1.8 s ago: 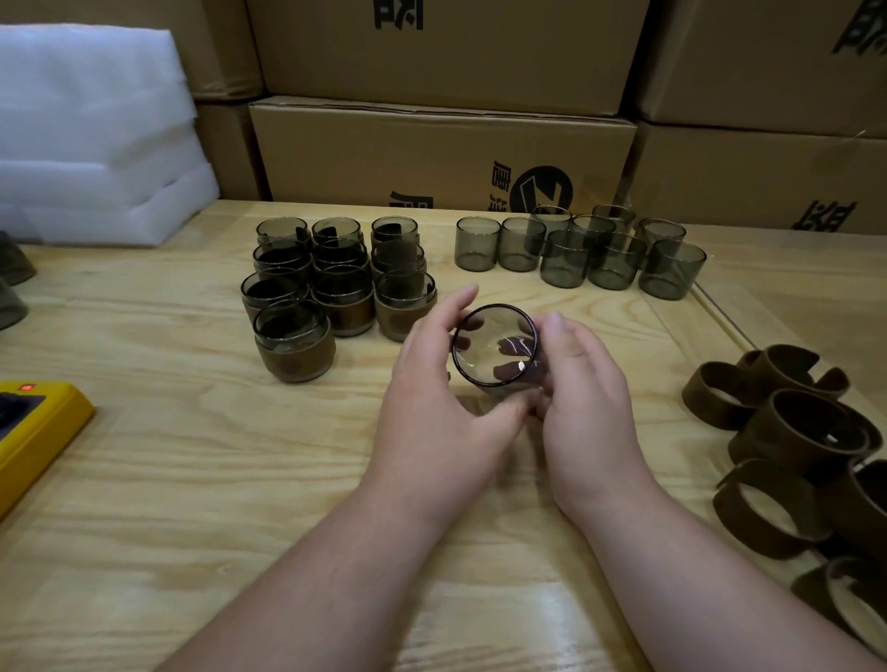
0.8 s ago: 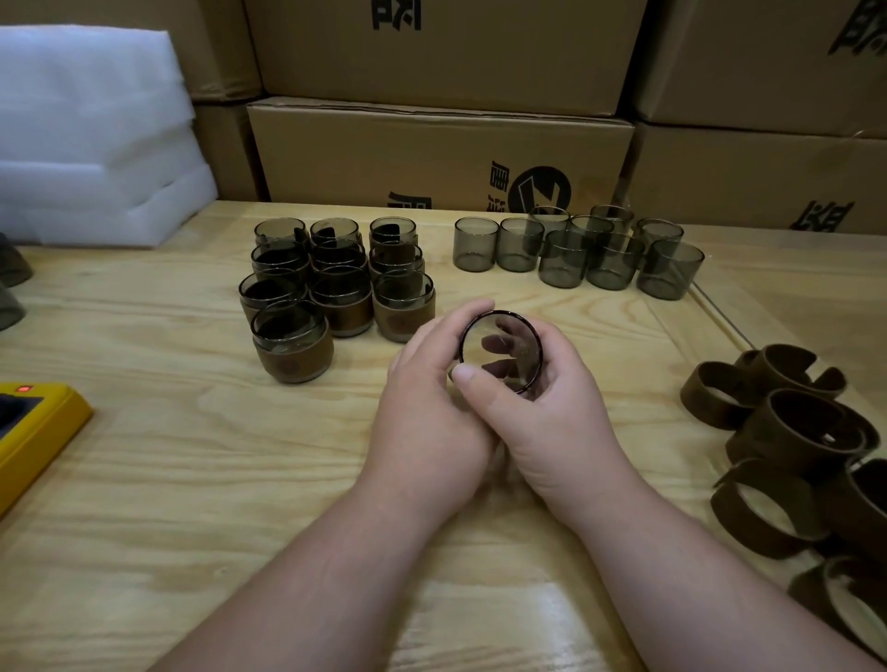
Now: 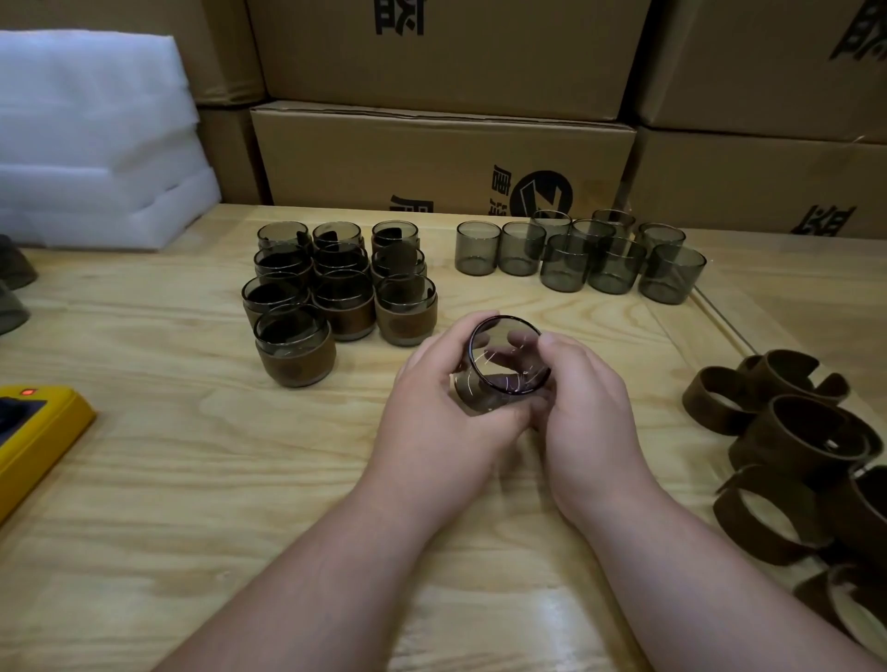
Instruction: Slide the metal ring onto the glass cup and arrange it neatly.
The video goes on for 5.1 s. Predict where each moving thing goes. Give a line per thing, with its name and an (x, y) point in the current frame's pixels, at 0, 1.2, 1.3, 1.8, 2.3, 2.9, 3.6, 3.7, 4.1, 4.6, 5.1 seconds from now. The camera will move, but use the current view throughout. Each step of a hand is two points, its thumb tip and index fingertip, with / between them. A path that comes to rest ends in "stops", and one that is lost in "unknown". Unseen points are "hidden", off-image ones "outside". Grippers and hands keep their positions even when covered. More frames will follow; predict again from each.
smoky glass cup: (502, 363) (532, 405) (544, 400) (467, 369) (483, 374) (488, 377) (497, 388) (499, 390) (504, 392) (501, 401) (501, 401)
brown split ring: (721, 400) (721, 400) (721, 400) (721, 400) (721, 400) (729, 397) (578, 379) (576, 377) (577, 338) (526, 350) (504, 347)
left hand: (543, 403)/(512, 315) (562, 458)/(560, 343) (577, 460)/(555, 345) (431, 316)/(481, 347) (464, 332)/(498, 325) (522, 364)/(497, 322) (539, 408)/(509, 328) (543, 417)/(505, 324) (547, 422)/(511, 319) (510, 376)/(504, 315) (515, 361)/(483, 317)
right hand: (540, 337)/(502, 338) (564, 306)/(534, 349) (588, 304)/(545, 339) (558, 335)/(539, 363) (581, 348)/(572, 342) (583, 355)/(586, 348) (540, 367)/(559, 348) (539, 368)/(564, 350) (559, 337)/(555, 344) (512, 375)/(508, 352) (509, 369)/(516, 331)

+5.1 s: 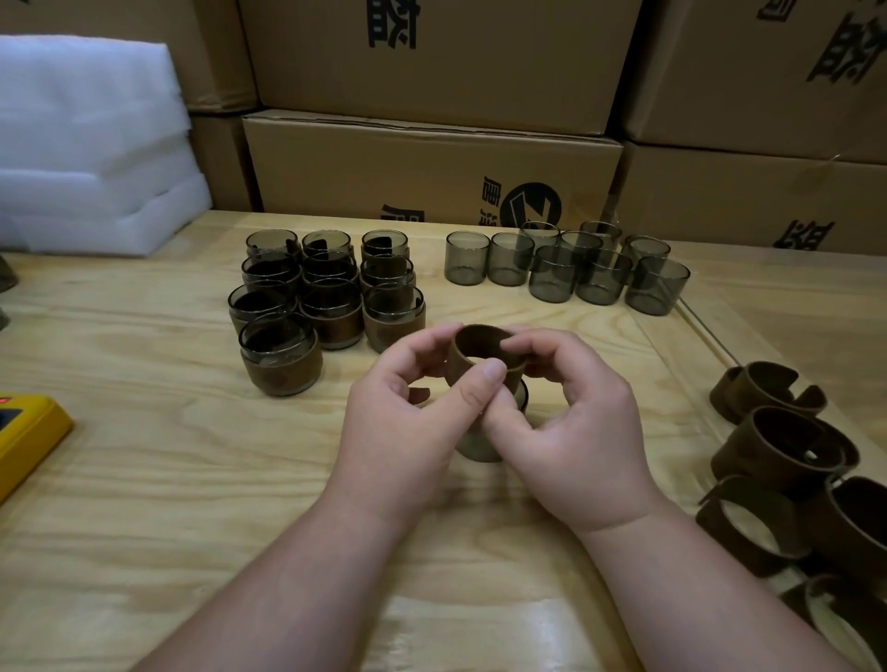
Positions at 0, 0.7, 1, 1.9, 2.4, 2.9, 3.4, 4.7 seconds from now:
smoky glass cup: (488, 416) (488, 416) (488, 416) (488, 416) (491, 409) (483, 399) stops
brown split ring: (486, 359) (498, 364) (490, 367) (489, 376) (494, 379) (484, 374) (479, 381) (483, 386)
left hand: (499, 372)/(469, 328) (482, 390)/(475, 334) (470, 396)/(465, 331) (468, 403)/(485, 358) (456, 374)/(471, 350) (448, 372)/(459, 344) (449, 372)/(449, 340) (449, 384)/(466, 342)
right hand: (493, 380)/(501, 342) (513, 395)/(508, 317) (510, 405)/(503, 322) (509, 410)/(495, 333) (545, 363)/(536, 355) (530, 353)/(510, 353) (524, 356)/(497, 364) (522, 377)/(492, 364)

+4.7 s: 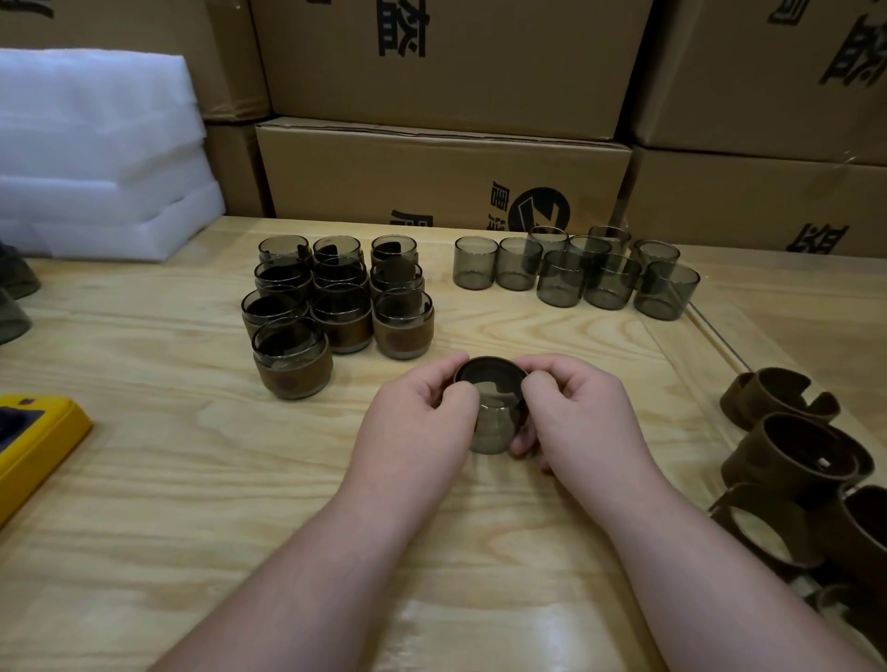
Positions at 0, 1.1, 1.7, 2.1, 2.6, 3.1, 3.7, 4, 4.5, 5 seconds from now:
smoky glass cup: (491, 406) (493, 405) (493, 406) (498, 398) (489, 370) (487, 385) (482, 456) (489, 466) (496, 473) (496, 435)
brown split ring: (491, 391) (492, 394) (493, 395) (498, 390) (489, 357) (487, 378) (483, 453) (490, 461) (496, 463) (496, 438)
left hand: (457, 388)/(474, 347) (449, 397)/(476, 347) (458, 396)/(481, 346) (458, 398)/(478, 339) (443, 371)/(454, 326) (465, 374)/(464, 326) (469, 355)/(466, 432) (477, 349)/(478, 439) (471, 350)/(489, 438) (495, 363)/(494, 407)
right hand: (530, 382)/(500, 369) (534, 383)/(502, 371) (533, 383)/(500, 374) (534, 379)/(506, 369) (480, 400)/(511, 329) (484, 383)/(490, 349) (474, 381)/(461, 441) (491, 368)/(503, 442) (506, 360)/(509, 443) (506, 356)/(485, 408)

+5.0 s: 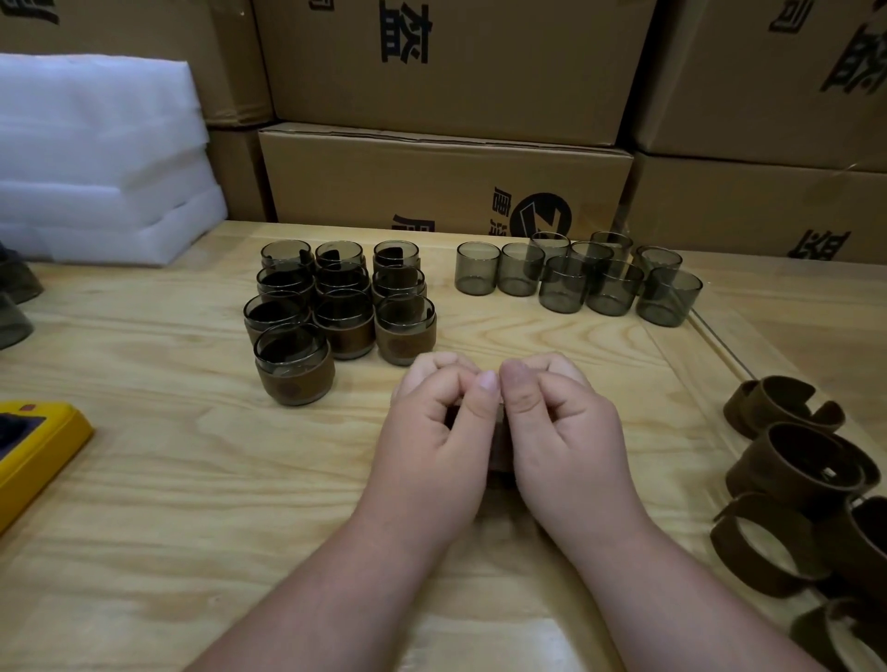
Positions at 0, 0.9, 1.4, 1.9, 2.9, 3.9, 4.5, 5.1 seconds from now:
smoky glass cup: (499, 443) (451, 394) (434, 387) (414, 380) (359, 361) stops
brown split ring: (499, 446) (451, 406) (430, 400) (407, 393) (360, 375) stops
smoky glass cup: (564, 284) (564, 284) (564, 284) (564, 284) (564, 284) (564, 284) (560, 284) (548, 358)
left hand: (499, 371)/(498, 415) (477, 390)/(454, 336) (479, 407)/(494, 342) (494, 427)/(522, 370) (481, 412)/(499, 388) (486, 408)/(502, 397) (483, 404)/(501, 391) (503, 407)/(492, 368)
right hand: (509, 364)/(489, 417) (479, 404)/(468, 371) (471, 412)/(458, 398) (469, 412)/(462, 416) (483, 408)/(472, 385) (529, 310)/(561, 256) (537, 306)/(568, 266) (537, 371)/(542, 356)

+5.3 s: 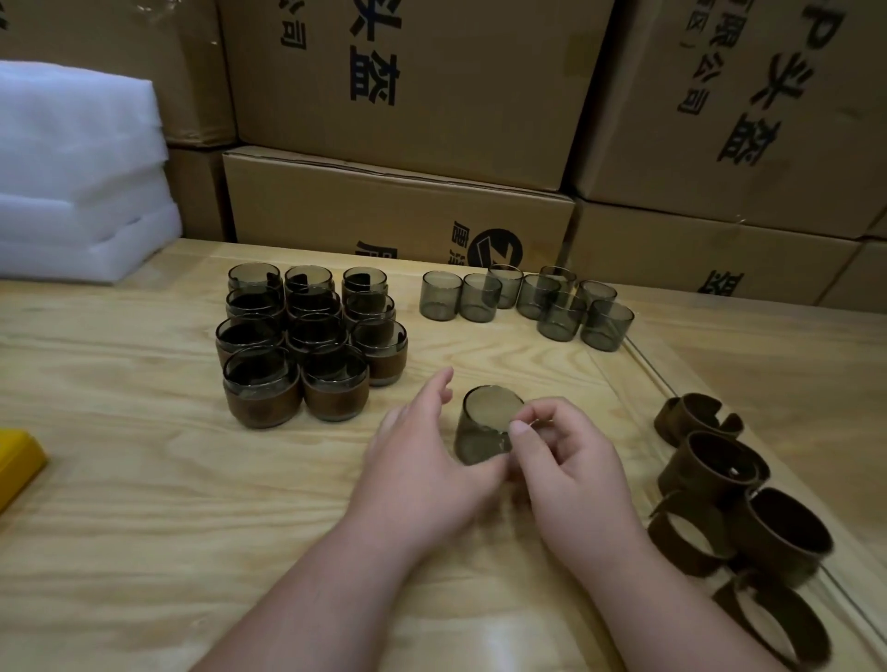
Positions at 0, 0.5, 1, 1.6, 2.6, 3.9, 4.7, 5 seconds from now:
left hand: (526, 456)/(456, 358) (515, 464)/(495, 381) (503, 475)/(499, 391) (497, 454)/(487, 383) (522, 472)/(499, 386) (524, 460)/(492, 384) (501, 470)/(523, 391) (498, 461)/(515, 387)
right hand: (513, 427)/(508, 423) (481, 424)/(509, 364) (472, 435)/(484, 395) (480, 440)/(476, 382) (519, 395)/(491, 400) (516, 402)/(484, 387) (475, 426)/(491, 398) (470, 437)/(481, 385)

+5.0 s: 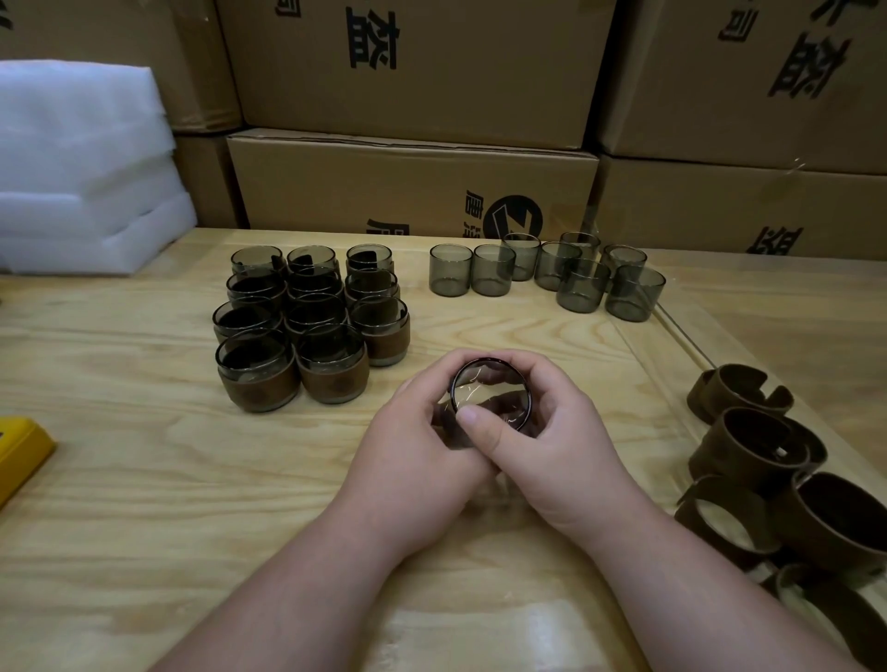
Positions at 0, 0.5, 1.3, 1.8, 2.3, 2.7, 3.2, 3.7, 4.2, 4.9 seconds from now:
smoky glass cup: (486, 402) (499, 417) (495, 420) (477, 398) (459, 388) (456, 385) (470, 390) (484, 417) (486, 418) (477, 388)
left hand: (499, 444)/(514, 363) (505, 462)/(534, 372) (517, 467)/(511, 382) (520, 447)/(480, 353) (514, 433)/(467, 336) (511, 429)/(459, 350) (506, 431)/(481, 335) (505, 461)/(518, 373) (503, 459)/(528, 364) (521, 428)/(502, 364)
right hand: (465, 418)/(480, 362) (453, 423)/(496, 372) (468, 410)/(491, 368) (523, 366)/(488, 358) (510, 371)/(465, 377) (490, 388)/(484, 362) (454, 423)/(471, 361) (491, 366)/(505, 387) (503, 365)/(499, 384) (500, 394)/(479, 350)

